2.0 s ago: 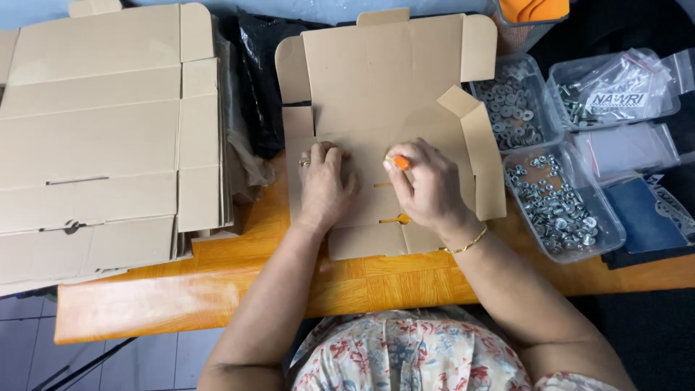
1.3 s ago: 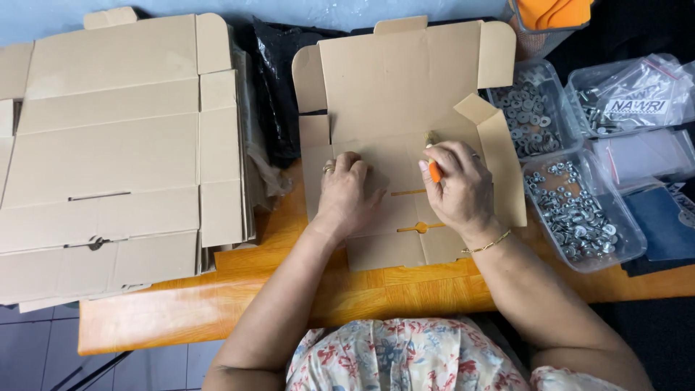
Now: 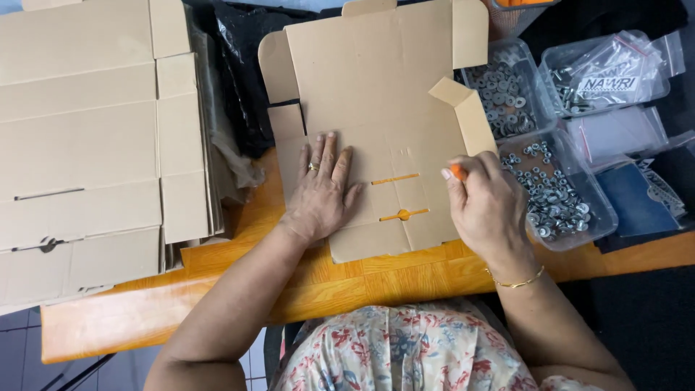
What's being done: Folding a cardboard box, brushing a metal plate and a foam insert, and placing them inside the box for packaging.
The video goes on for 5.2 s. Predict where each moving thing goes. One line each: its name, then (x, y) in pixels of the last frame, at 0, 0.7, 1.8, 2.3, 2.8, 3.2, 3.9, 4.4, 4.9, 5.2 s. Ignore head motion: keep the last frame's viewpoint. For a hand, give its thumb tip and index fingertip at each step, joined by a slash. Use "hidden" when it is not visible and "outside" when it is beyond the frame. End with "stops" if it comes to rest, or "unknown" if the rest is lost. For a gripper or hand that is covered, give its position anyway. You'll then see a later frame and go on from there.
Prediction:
brown cardboard mailer box: (378, 130) (378, 130) (378, 130) (378, 130) (368, 140) (370, 143) (364, 122) (366, 126) (357, 129) (368, 122)
paintbrush with orange-tipped handle: (458, 174) (417, 227) (504, 192) (488, 210) (471, 229) stops
left hand: (361, 190)/(348, 150) (361, 189)/(350, 149) (360, 263)/(368, 186) (332, 181)/(321, 154) (314, 177)/(277, 143) (291, 169)/(284, 133) (264, 139)/(271, 118) (316, 200)/(310, 168) (305, 171)/(287, 166) (340, 183)/(323, 182)
right hand: (445, 171)/(453, 166) (398, 222)/(395, 218) (490, 176)/(506, 157) (477, 187)/(502, 159) (481, 185)/(494, 152) (412, 267)/(408, 220) (429, 200)/(419, 197) (450, 212)/(444, 203) (449, 216)/(438, 213) (432, 204)/(425, 201)

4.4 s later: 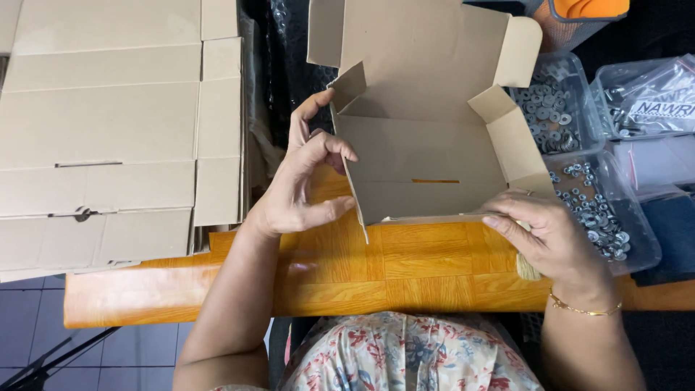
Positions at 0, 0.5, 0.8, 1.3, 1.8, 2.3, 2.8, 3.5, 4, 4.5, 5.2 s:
brown cardboard mailer box: (424, 125) (417, 127) (424, 122) (431, 110) (432, 110) (437, 108) (440, 115) (431, 131) (422, 119) (422, 111) (425, 112)
left hand: (354, 196)/(353, 163) (347, 166)/(329, 159) (378, 181)/(360, 179) (363, 183)/(355, 172) (359, 172)/(353, 162) (366, 181)/(347, 175) (360, 191)/(336, 168) (373, 200)/(362, 157) (368, 215)/(355, 198) (394, 205)/(382, 207) (387, 205)/(383, 210)
right hand: (486, 223)/(480, 213) (486, 228)/(474, 224) (468, 213)/(461, 209) (471, 202)/(472, 183) (531, 202)/(529, 194) (546, 163)/(499, 168) (487, 201)/(509, 183) (471, 206)/(480, 173) (476, 201)/(471, 189) (470, 204)/(468, 204) (445, 208)/(448, 207)

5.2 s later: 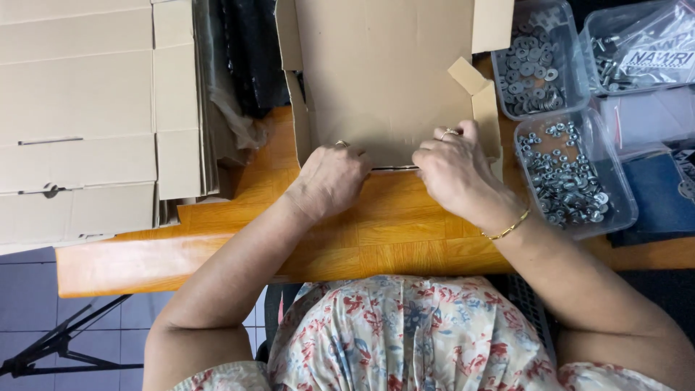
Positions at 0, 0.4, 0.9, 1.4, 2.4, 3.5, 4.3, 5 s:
brown cardboard mailer box: (391, 71) (392, 71) (391, 80) (395, 81) (386, 132) (387, 125) (365, 60) (361, 19)
black slotted metal plate: hidden hidden hidden outside outside outside hidden (362, 126)
left hand: (361, 172)/(358, 177) (363, 176)/(358, 172) (318, 98)/(276, 64) (299, 107)/(292, 87) (299, 141)/(286, 120) (291, 133)/(287, 112) (270, 39)/(250, 23) (238, 81)/(316, 32)
right hand: (422, 173)/(426, 172) (448, 173)/(451, 164) (435, 188)/(441, 169) (436, 178)/(442, 143) (437, 10)/outside (433, 17)/outside unknown

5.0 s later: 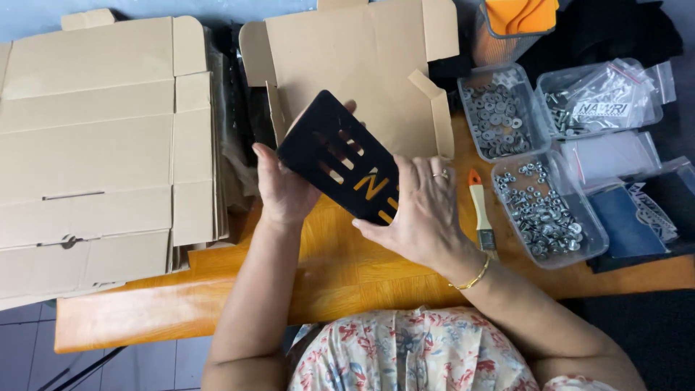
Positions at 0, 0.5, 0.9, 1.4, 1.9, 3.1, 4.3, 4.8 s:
paintbrush with orange-tipped handle: (482, 216) (479, 204) (451, 212) (328, 168) (420, 186) (378, 184) (441, 193) (441, 199)
black slotted metal plate: (358, 172) (342, 172) (343, 176) (343, 185) (352, 182) stops
left hand: (255, 139)/(319, 98) (237, 126)/(314, 106) (237, 137)/(313, 108) (245, 138)/(319, 113) (254, 131)/(327, 108) (254, 130)/(324, 108) (257, 130)/(315, 107) (263, 129)/(318, 106)
right hand: (360, 228)/(396, 158) (461, 212)/(481, 184) (450, 226)/(448, 214) (350, 181)/(343, 177) (421, 197)/(417, 189) (377, 194)/(371, 188) (436, 208)/(432, 203) (433, 213)/(429, 206)

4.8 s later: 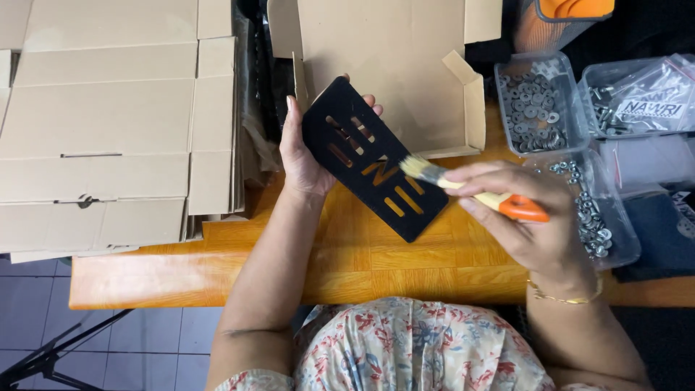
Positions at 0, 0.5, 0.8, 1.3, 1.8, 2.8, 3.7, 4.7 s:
paintbrush with orange-tipped handle: (471, 189) (469, 180) (412, 229) (405, 195) (396, 136) (332, 179) (353, 204) (468, 191)
left hand: (286, 102)/(345, 82) (283, 97)/(352, 87) (281, 98)/(349, 88) (278, 103)/(352, 88) (270, 114)/(351, 87) (261, 108)/(346, 81) (270, 102)/(342, 79) (293, 100)/(342, 74)
right hand: (458, 204)/(455, 196) (446, 191)/(445, 188) (402, 233)/(399, 232) (392, 207)/(386, 200) (375, 159)/(371, 146) (330, 182)/(327, 169) (347, 220)/(343, 216) (454, 210)/(445, 203)

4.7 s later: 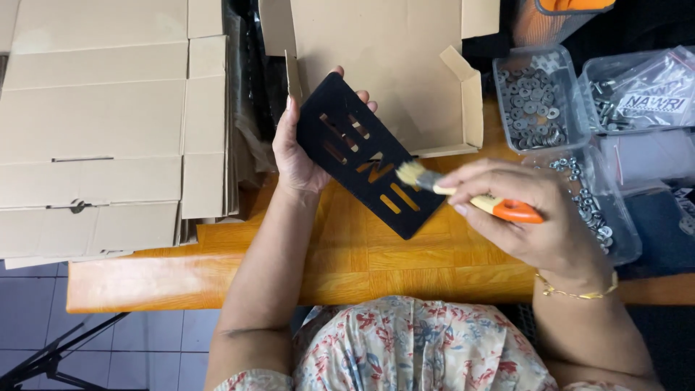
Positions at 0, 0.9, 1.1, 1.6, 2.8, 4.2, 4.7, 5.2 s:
paintbrush with orange-tipped handle: (467, 193) (453, 204) (478, 201) (470, 213) (441, 214) (373, 141) (464, 171) (483, 218)
right hand: (453, 213)/(444, 205) (443, 217)/(446, 219) (459, 209)/(459, 206) (448, 212)/(455, 224) (424, 228)/(425, 226) (369, 164)/(370, 161) (446, 180)/(442, 177) (463, 223)/(461, 221)

